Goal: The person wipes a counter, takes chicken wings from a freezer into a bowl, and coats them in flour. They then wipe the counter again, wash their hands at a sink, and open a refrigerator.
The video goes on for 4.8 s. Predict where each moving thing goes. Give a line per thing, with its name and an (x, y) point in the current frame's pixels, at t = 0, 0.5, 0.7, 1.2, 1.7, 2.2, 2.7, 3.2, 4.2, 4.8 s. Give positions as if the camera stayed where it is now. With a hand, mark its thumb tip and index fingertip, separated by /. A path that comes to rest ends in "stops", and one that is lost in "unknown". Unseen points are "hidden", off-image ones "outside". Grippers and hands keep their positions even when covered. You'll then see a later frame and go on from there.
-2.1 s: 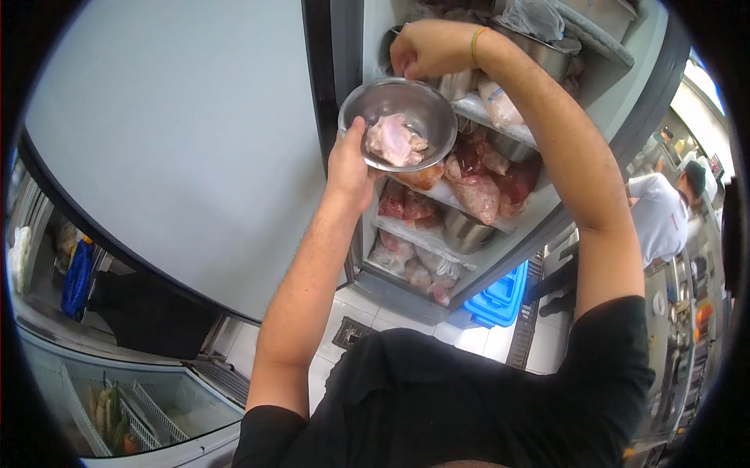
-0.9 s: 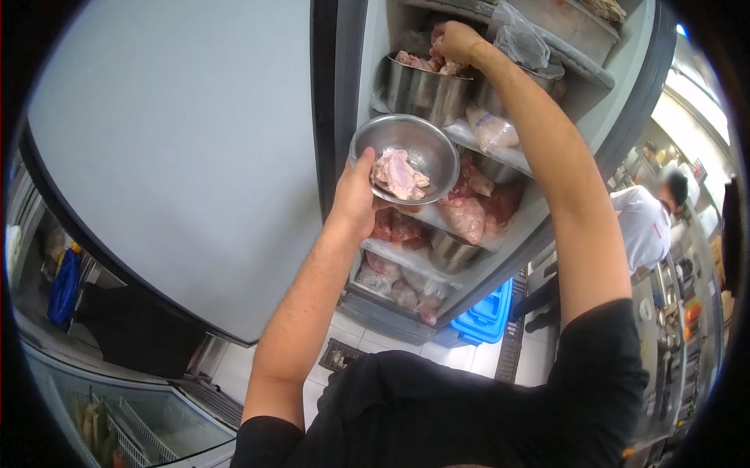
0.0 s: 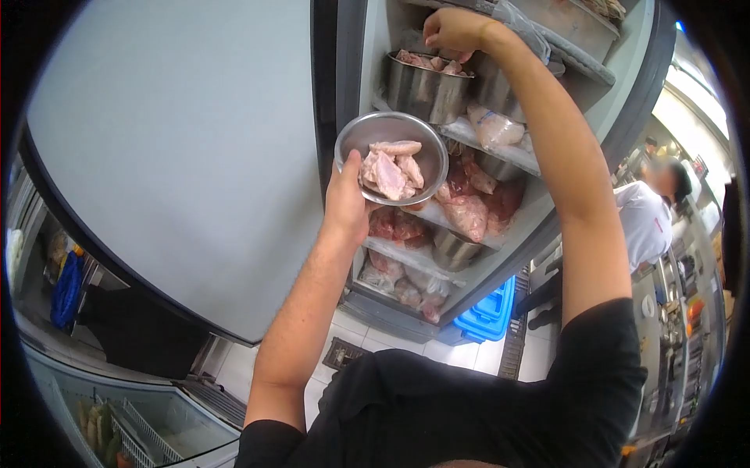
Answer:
small steel mixing bowl: (391, 158) (376, 176) (370, 181) (376, 204) (358, 228) (368, 246) (385, 250) (403, 274) (337, 281) (351, 273)
raw chicken wings: (393, 170) (377, 188) (369, 192) (375, 211) (357, 233) (366, 251) (384, 255) (407, 279) (337, 288) (352, 280)
left hand: (353, 151)/(370, 149) (338, 170)/(351, 162) (332, 175)/(343, 167) (338, 196)/(359, 193) (323, 225)/(337, 213) (335, 245)/(346, 233) (348, 265)/(352, 238) (375, 282)/(373, 262) (310, 287)/(313, 270) (324, 276)/(329, 262)
right hand: (427, 48)/(432, 46) (437, 71)/(442, 69) (439, 59)/(437, 52) (399, 162)/(370, 144) (390, 187)/(371, 176) (401, 209)/(407, 197) (432, 154)/(429, 148) (421, 255)/(406, 244) (406, 58)/(414, 57) (407, 62)/(410, 59)

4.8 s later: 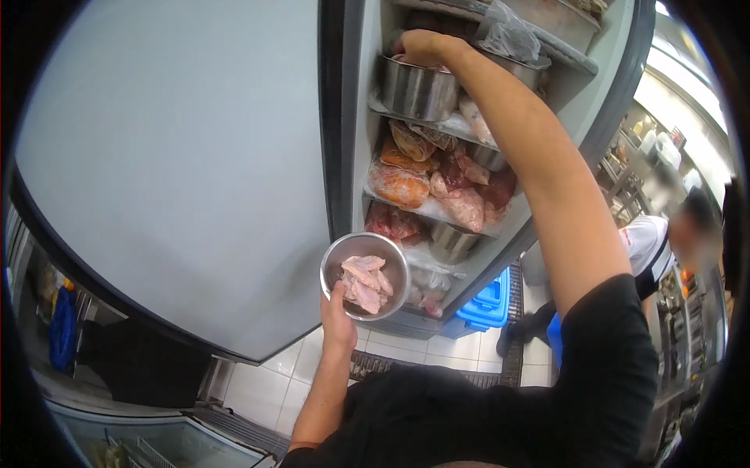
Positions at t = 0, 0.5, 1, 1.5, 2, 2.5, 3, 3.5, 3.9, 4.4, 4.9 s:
small steel mixing bowl: (364, 276) (361, 280) (373, 273) (458, 320) (545, 339) (568, 317) (579, 248) (569, 201) (551, 184) (551, 173) (563, 182)
raw chicken wings: (366, 283) (362, 287) (374, 279) (455, 322) (543, 339) (567, 317) (577, 248) (569, 202) (552, 185) (552, 173) (563, 182)
grey freezer door: (182, 170) (182, 170) (182, 170) (182, 170) (261, 243) (499, 275) hidden hidden hidden hidden hidden
left hand: (338, 283)/(339, 268) (333, 288)/(336, 274) (346, 281)/(349, 265) (161, 330)/(150, 329) (195, 312)/(202, 304) (495, 347)/(484, 357) (557, 238)/(550, 246) (565, 194)/(565, 201) (550, 177)/(546, 183) (551, 166)/(547, 172) (561, 175)/(558, 181)
right hand: (400, 62)/(401, 59) (408, 37)/(413, 29) (406, 255)/(401, 236) (476, 322)/(473, 321) (549, 348)/(546, 350) (573, 326)/(569, 328) (586, 254)/(581, 255) (583, 203)/(577, 207) (581, 202)/(581, 204) (576, 219)/(576, 223) (577, 191)/(577, 193)

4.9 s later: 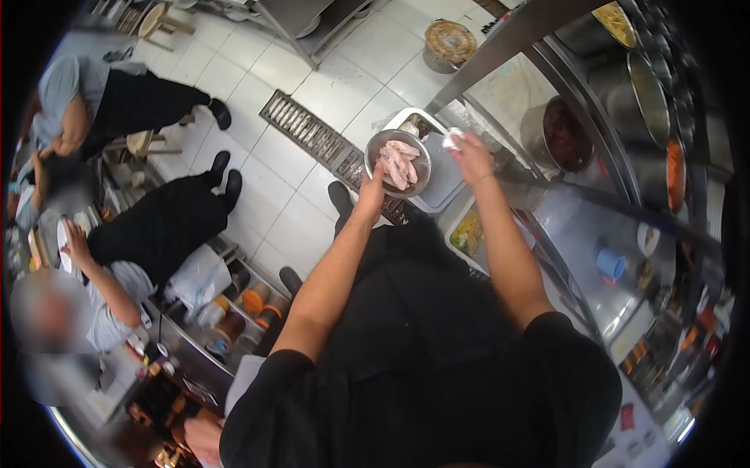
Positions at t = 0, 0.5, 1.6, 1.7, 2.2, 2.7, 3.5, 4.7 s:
small steel mixing bowl: (397, 163) (333, 116) outside outside outside outside outside hidden
raw chicken wings: (398, 164) (328, 116) outside outside outside outside hidden hidden
left hand: (379, 162)/(381, 160) (308, 112)/(319, 107) outside outside outside outside unknown
right hand: (452, 137)/(453, 129) (344, 112)/(336, 87) (183, 5)/outside outside outside outside unknown

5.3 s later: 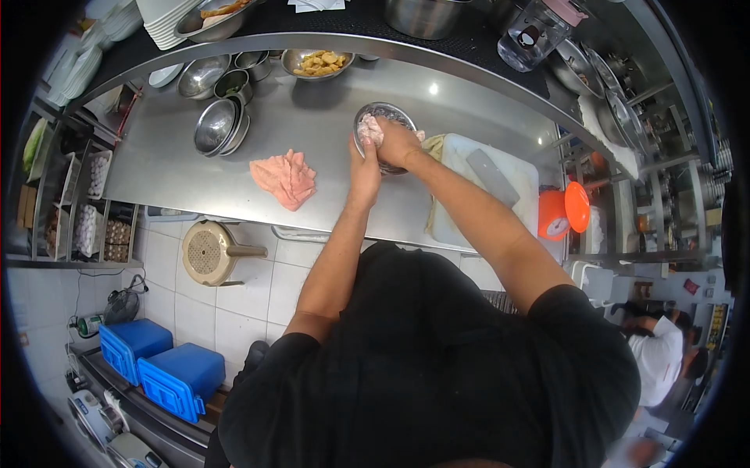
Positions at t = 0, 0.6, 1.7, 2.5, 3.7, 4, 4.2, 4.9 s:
small steel mixing bowl: (386, 137) (383, 142) (390, 150) (408, 167) (400, 160) (399, 152) (411, 171) (424, 151)
raw chicken wings: (374, 130) (377, 128) (387, 140) (397, 168) (392, 140) (392, 146) (396, 169) (423, 145)
left hand: (367, 137)/(359, 131) (360, 136)/(364, 134) (380, 159)/(372, 145) (394, 179)/(393, 158) (388, 168)/(384, 152) (389, 165)/(386, 146) (395, 175)/(398, 157) (420, 167)/(408, 147)
right hand: (373, 145)/(379, 122) (383, 120)/(376, 118) (401, 146)/(398, 137) (397, 182)/(394, 169) (405, 151)/(398, 129) (391, 172)/(386, 138) (399, 186)/(391, 162) (435, 157)/(433, 126)

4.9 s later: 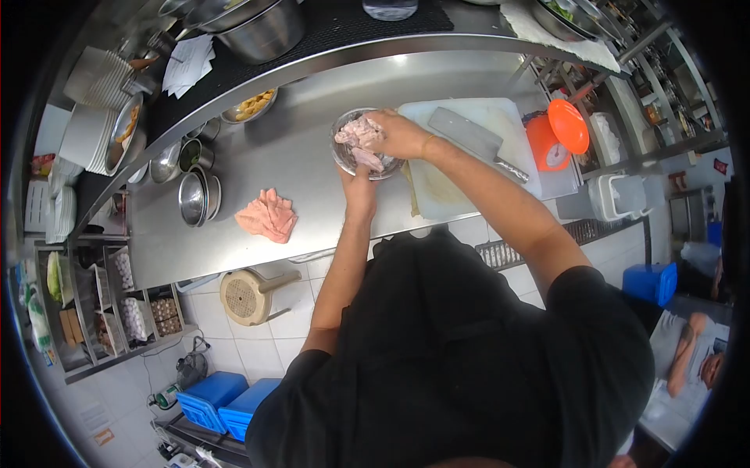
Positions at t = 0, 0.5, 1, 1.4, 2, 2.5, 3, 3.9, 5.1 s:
small steel mixing bowl: (367, 144) (429, 123) (441, 117) (424, 92) hidden hidden hidden hidden hidden
raw chicken wings: (361, 139) (412, 127) (433, 125) (419, 99) hidden hidden hidden hidden hidden
pink cleaning cloth: (267, 215) (267, 215) (267, 215) (267, 215) (253, 213) (341, 108) (322, 178) (325, 188) (325, 188)
small white square dish: hidden hidden hidden hidden hidden hidden hidden (61, 205) (191, 210)
left hand: (368, 162)/(351, 146) (405, 143)/(403, 126) (419, 140)/(416, 131) (412, 101)/(405, 94) (274, 181)/(251, 183) (345, 119)/(344, 104) (331, 194)/(317, 176) (60, 209)/(52, 213) (173, 238)/(171, 232)
right hand: (377, 146)/(362, 116) (412, 122)/(406, 112) (443, 119)/(421, 108) (473, 80)/(461, 63) (500, 128)/(497, 116) (434, 142)/(431, 129) (408, 143)/(402, 132) (420, 151)/(417, 138) (406, 185)/(404, 172)

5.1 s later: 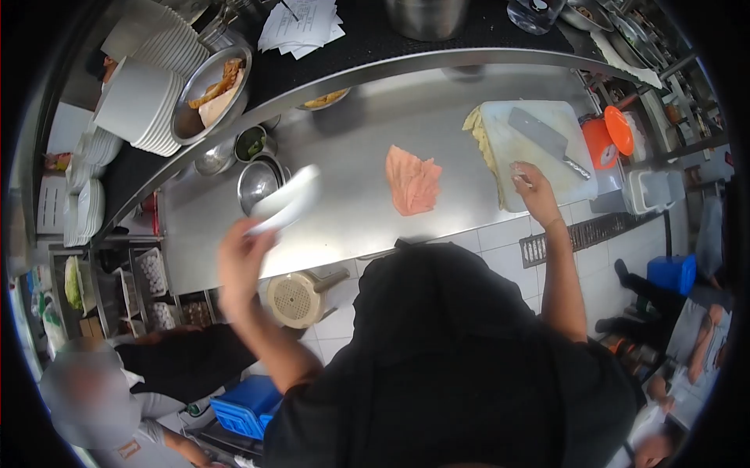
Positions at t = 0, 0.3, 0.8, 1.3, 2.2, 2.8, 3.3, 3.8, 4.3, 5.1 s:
pink cleaning cloth: (412, 180) (412, 180) (416, 170) (435, 174) stops
small white square dish: (285, 200) (362, 149) (365, 138) stops
perforated steel strainer: (325, 101) (325, 101) (325, 101) (325, 101) (324, 101) (323, 101) (340, 110) (351, 106) (320, 99) (332, 88)
golden fried food pieces: (325, 99) (325, 99) (325, 99) (325, 99) (321, 100) (319, 101) (353, 122) (371, 140) stops
left hand: (270, 233)/(264, 225) (370, 171)/(361, 168) (431, 189)/(424, 180) (451, 164)/(450, 162) (293, 88)/(286, 91) (289, 100)/(280, 95) (310, 135)/(304, 138) (312, 132)/(309, 138) (307, 110)/(306, 111) (403, 152)/(398, 135)
right hand: (515, 180)/(512, 168) (533, 191)/(532, 179) (544, 213)/(544, 202) (539, 201)/(539, 189) (545, 209)/(548, 197) (547, 214)/(549, 202) (544, 208)/(545, 196) (544, 213)/(545, 202) (538, 215)/(539, 202) (547, 231)/(548, 220)

